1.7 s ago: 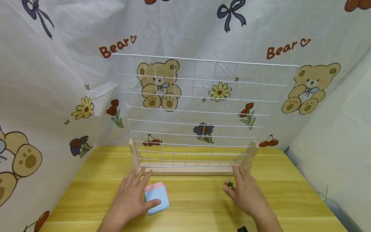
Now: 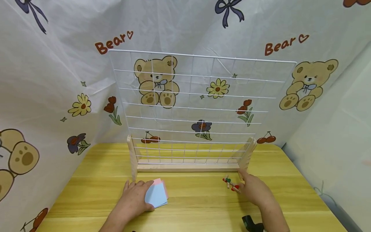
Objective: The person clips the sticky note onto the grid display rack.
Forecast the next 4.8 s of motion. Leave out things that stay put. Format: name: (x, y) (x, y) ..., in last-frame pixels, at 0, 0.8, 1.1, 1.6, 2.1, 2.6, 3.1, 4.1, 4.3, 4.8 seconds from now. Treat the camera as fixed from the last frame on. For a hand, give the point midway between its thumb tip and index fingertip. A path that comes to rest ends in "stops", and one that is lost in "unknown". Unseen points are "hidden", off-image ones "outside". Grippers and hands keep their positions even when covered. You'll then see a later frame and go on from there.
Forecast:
light blue sticky note: (156, 195) (155, 195) (155, 195) (156, 196) (155, 197) (154, 200) (154, 202) (157, 192) (158, 191) (160, 188)
left hand: (155, 197) (153, 197) (153, 197) (156, 195) (155, 197) (154, 198) (152, 195) (154, 188) (154, 187) (154, 185)
right hand: (241, 177) (241, 186) (239, 187) (238, 188) (238, 187) (238, 187) (238, 188) (237, 190) stops

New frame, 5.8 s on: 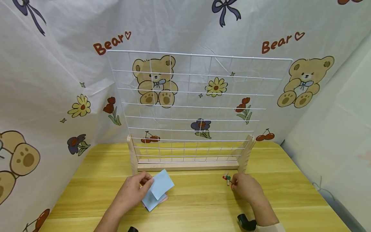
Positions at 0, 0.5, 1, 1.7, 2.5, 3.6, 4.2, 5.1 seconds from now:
light blue sticky note: (161, 184) (161, 185) (161, 184) (162, 181) (155, 165) (157, 154) (154, 148) (156, 147)
left hand: (156, 182) (156, 182) (156, 183) (155, 179) (146, 167) (150, 158) (148, 154) (149, 154)
right hand: (235, 188) (235, 190) (235, 189) (233, 184) (232, 185) (232, 184) (232, 184) (225, 180)

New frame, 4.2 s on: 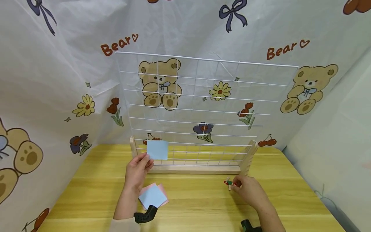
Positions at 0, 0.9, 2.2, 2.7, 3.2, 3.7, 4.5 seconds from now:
wooden clip with red heart: (237, 184) (233, 183) (184, 157) (170, 144) (164, 138) (164, 137) (167, 139)
right hand: (234, 188) (227, 185) (185, 158) (171, 145) (165, 139) (164, 137) (167, 139)

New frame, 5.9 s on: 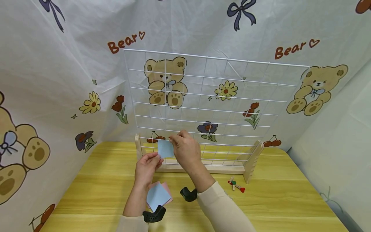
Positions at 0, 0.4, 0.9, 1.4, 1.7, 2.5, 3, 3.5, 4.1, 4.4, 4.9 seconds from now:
left hand: (161, 156) (160, 155) (159, 155) (161, 156) (161, 155) (163, 155) (161, 154) (159, 154) (157, 159) (159, 177) (157, 191)
right hand: (172, 139) (173, 138) (175, 137) (181, 143) (183, 148) (192, 159) (208, 159) (228, 165) (246, 173) (245, 177) (248, 180)

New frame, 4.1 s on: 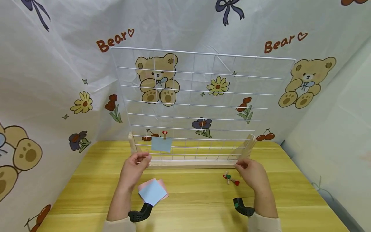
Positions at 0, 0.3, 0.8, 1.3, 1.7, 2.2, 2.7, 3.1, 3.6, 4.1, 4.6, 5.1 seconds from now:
left hand: (151, 156) (154, 174) (152, 187) (152, 191) (151, 192) (151, 193) (152, 193) (152, 193) (152, 191) (152, 191) stops
right hand: (239, 167) (238, 171) (241, 173) (240, 178) (240, 179) (239, 179) (238, 179) (239, 178) (240, 180) (239, 181) (240, 183) (240, 184)

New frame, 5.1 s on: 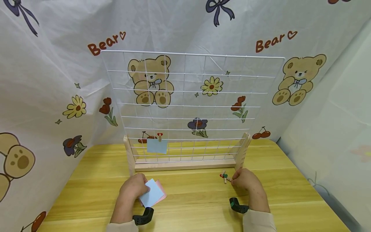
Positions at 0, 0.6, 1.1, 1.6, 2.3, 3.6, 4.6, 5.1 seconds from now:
light blue sticky note: (151, 194) (151, 194) (151, 193) (151, 193) (154, 191) (158, 185) (162, 183) (163, 181)
left hand: (148, 190) (147, 189) (146, 188) (147, 187) (150, 183) (155, 177) (157, 175) (158, 174)
right hand: (236, 183) (235, 182) (236, 184) (235, 184) (236, 183) (235, 181) (235, 177) (234, 176)

